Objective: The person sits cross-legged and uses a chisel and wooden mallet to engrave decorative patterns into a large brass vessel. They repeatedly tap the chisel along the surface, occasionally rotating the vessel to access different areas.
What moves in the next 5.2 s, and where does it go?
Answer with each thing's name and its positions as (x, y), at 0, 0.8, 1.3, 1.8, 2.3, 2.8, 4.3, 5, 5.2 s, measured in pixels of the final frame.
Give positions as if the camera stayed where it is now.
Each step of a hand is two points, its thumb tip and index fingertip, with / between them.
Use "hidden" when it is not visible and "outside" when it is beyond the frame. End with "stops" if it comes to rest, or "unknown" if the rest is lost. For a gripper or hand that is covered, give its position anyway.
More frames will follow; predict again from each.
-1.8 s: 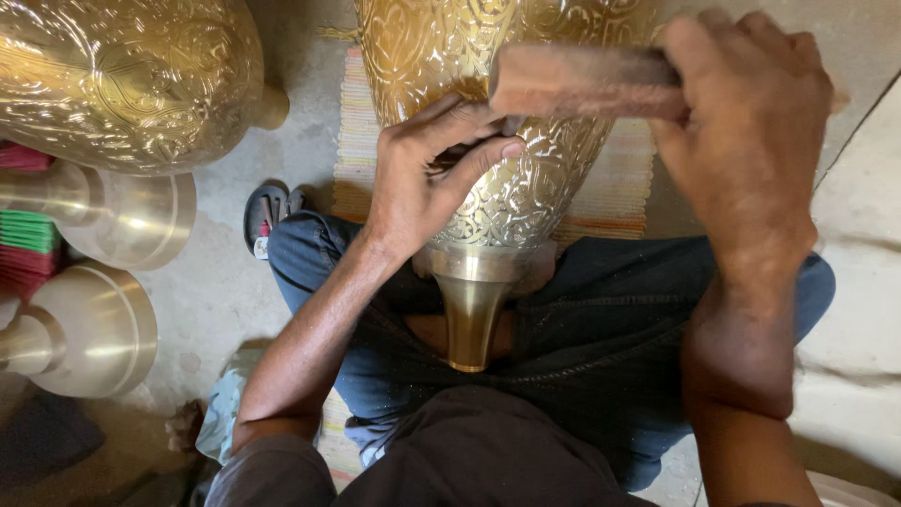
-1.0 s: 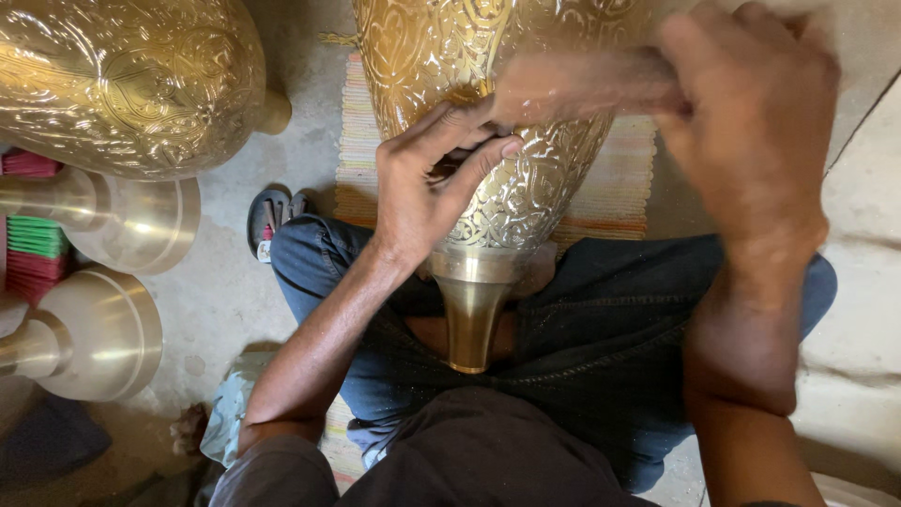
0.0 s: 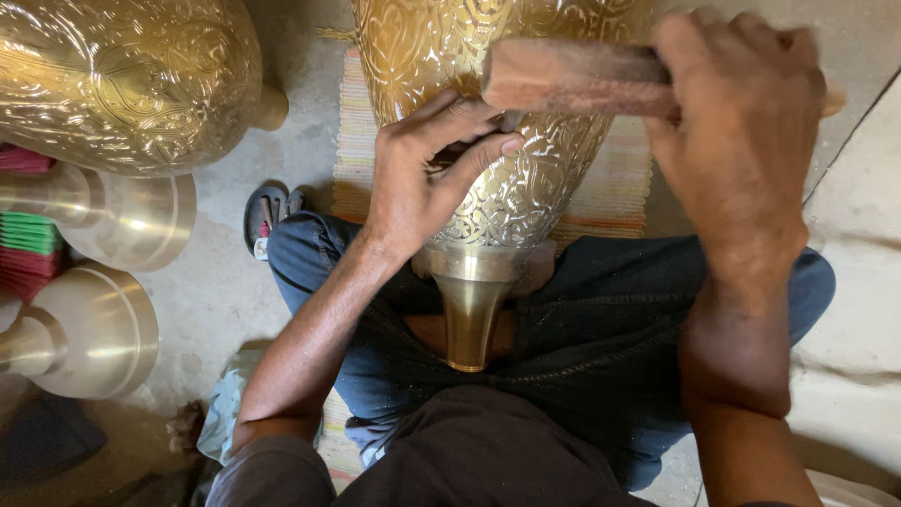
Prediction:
wooden mallet: (626, 80) (665, 42) (639, 73) (623, 76) (613, 73) (625, 74) (616, 77) (636, 57) (650, 43)
left hand: (511, 149)/(506, 118) (506, 145)/(498, 107) (508, 142)/(497, 104) (513, 143)/(504, 106) (509, 147)/(509, 112) (503, 140)/(497, 110) (508, 141)/(505, 118) (507, 128)/(497, 94) (507, 138)/(496, 98)
right hand: (625, 77)/(656, 43) (692, 45)/(712, 8) (639, 62)/(675, 73) (632, 85)/(656, 57) (621, 71)/(650, 62) (638, 88)/(663, 53) (613, 85)/(650, 71) (654, 85)/(668, 46) (678, 55)/(685, 26)

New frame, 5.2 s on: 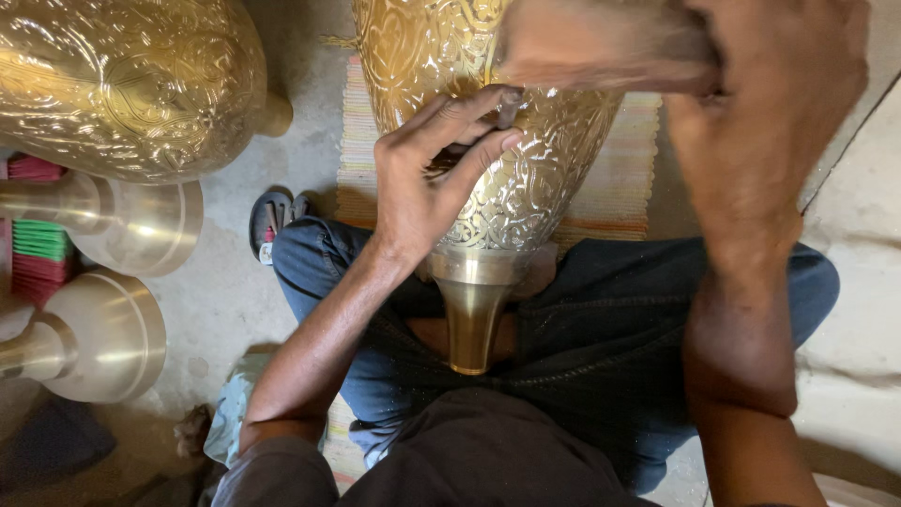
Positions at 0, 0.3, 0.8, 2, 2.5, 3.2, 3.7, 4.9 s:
wooden mallet: (648, 46) (632, 72) (635, 77) (644, 45) (667, 39) (640, 45) stops
right hand: (676, 58)/(682, 29) (642, 57)/(672, 53) (636, 82)/(669, 76) (649, 71)/(682, 20) (625, 82)/(647, 57) (618, 93)/(654, 68) (654, 81)/(680, 46) (642, 85)/(662, 63)

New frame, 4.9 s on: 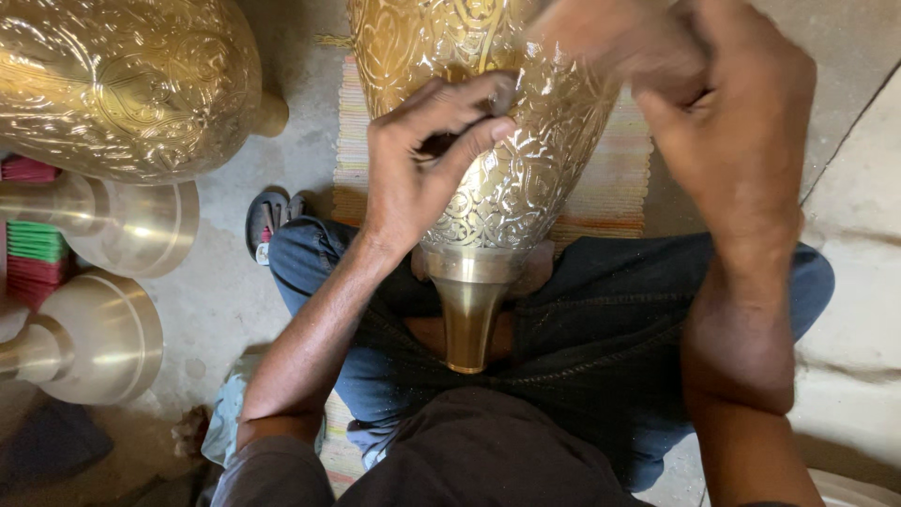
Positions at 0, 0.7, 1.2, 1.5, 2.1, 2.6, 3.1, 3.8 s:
large engraved brass vase: (491, 137) (491, 137) (491, 137) (491, 137) (518, 125) (523, 110) stops
wooden mallet: (641, 42) (650, 51) (645, 50) (648, 50) hidden hidden (645, 143) (645, 143)
small metal chisel: (501, 99) (506, 99) (504, 98) (509, 98) (373, 100) (359, 68) (342, 27) hidden
left hand: (497, 130)/(491, 117) (503, 133)/(495, 89) (500, 131)/(491, 88) (508, 131)/(499, 90) (373, 84)/(380, 74) (420, 65)/(462, 50) (356, 53)/(367, 34) (409, 82)/(450, 72)
right hand: (637, 82)/(657, 60) (655, 97)/(673, 71) (645, 98)/(673, 69) (645, 94)/(675, 72) (627, 86)/(647, 49) outside (609, 78)/(595, 55) outside

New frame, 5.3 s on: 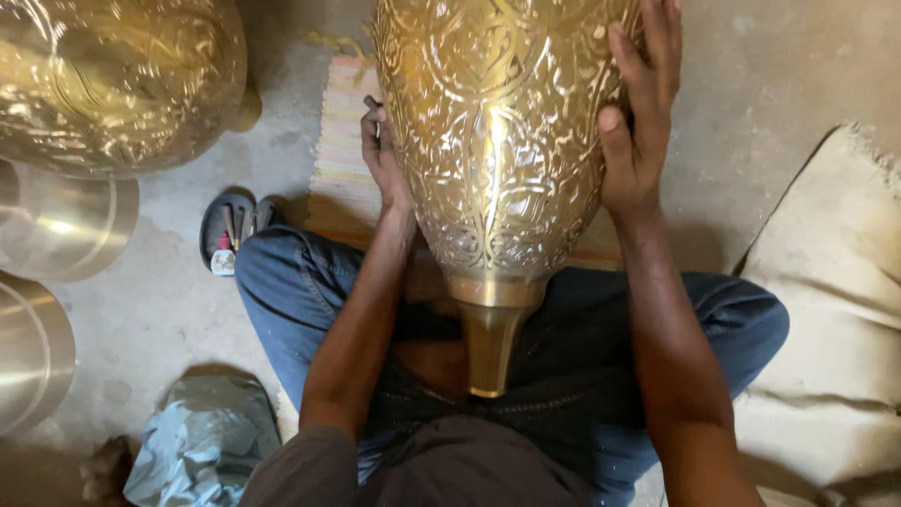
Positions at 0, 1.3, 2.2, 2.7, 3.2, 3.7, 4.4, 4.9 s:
large engraved brass vase: (500, 138) (508, 122) (523, 116) (519, 115) (516, 121) (517, 124) (519, 133) (511, 152)
grey cloth pad: (427, 279) (434, 280) (455, 286) (452, 278) (447, 261) (436, 233) (438, 244) (431, 250)
left hand: (378, 102)/(395, 101) (432, 266)/(411, 225) (432, 291)/(452, 224) (440, 304)/(436, 243) (440, 275)/(445, 223) (438, 251)/(429, 199) (446, 265)/(431, 210) (442, 267)/(423, 212)
right hand: (612, 110)/(613, 32) (530, 324)/(519, 304) (522, 308)/(488, 314) (524, 303)/(490, 312) (523, 304)/(486, 314) (526, 306)/(490, 314) (519, 320)/(493, 316) (524, 325)/(484, 314)

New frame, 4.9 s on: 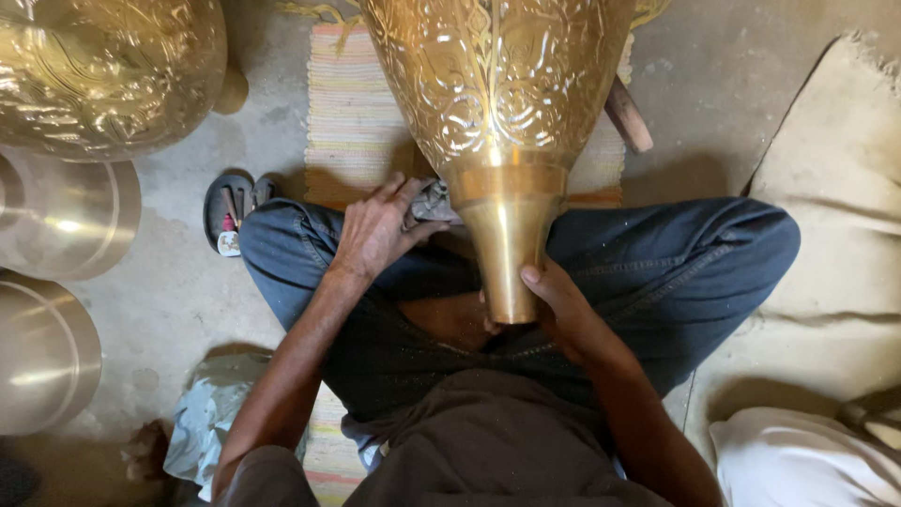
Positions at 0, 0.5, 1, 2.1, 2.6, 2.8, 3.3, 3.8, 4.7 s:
large engraved brass vase: (500, 96) (503, 113) (497, 107) (479, 93) (500, 93) (501, 97) (503, 117) (504, 127) (499, 115)
small metal chisel: hidden hidden hidden hidden (378, 198) (367, 191) (421, 150) (418, 121) (363, 159)
left hand: (445, 228)/(420, 176) (438, 225)/(419, 176) (449, 224)/(428, 173) (452, 229)/(432, 179) (414, 200)/(401, 166) (397, 181)/(385, 155) (466, 150)/(440, 144) (468, 131)/(439, 129) (388, 159)/(378, 145)
right hand: (529, 267)/(490, 265) (548, 258)/(579, 202) (524, 226)/(526, 161) (565, 226)/(578, 167) (567, 153)/(600, 76) (536, 163)/(604, 56) (532, 168)/(612, 59) (542, 143)/(610, 56) (551, 148)/(625, 46)

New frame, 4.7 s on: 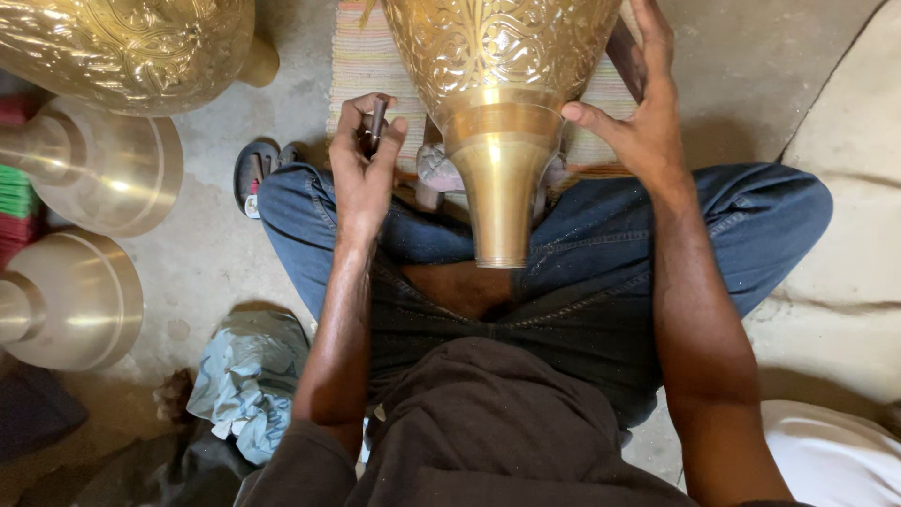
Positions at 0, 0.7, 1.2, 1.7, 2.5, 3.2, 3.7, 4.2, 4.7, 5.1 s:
large engraved brass vase: (500, 68) (504, 50) stops
wooden mallet: (625, 56) (625, 56) (627, 52) (631, 33) outside outside outside outside outside outside
small metal chisel: (376, 123) (403, 85) (441, 89) (415, 81) (339, 96) (379, 124) (385, 112) (545, 78) (541, 60) (540, 59)
left hand: (399, 123)/(390, 109) (412, 91)/(395, 70) (458, 99)/(440, 69) (433, 90)/(412, 59) (347, 94)/(331, 78) (382, 121)/(371, 117) (389, 102)/(380, 97) (546, 108)/(547, 64) (531, 99)/(539, 43) (533, 99)/(541, 41)
right hand: (563, 115)/(640, 5) (624, 74)/outside (614, 90)/(644, 45) (605, 74)/(635, 53) outside (685, 7)/(711, 3) (706, 4)/outside (606, 54)/(618, 36) (655, 39)/outside (689, 45)/outside

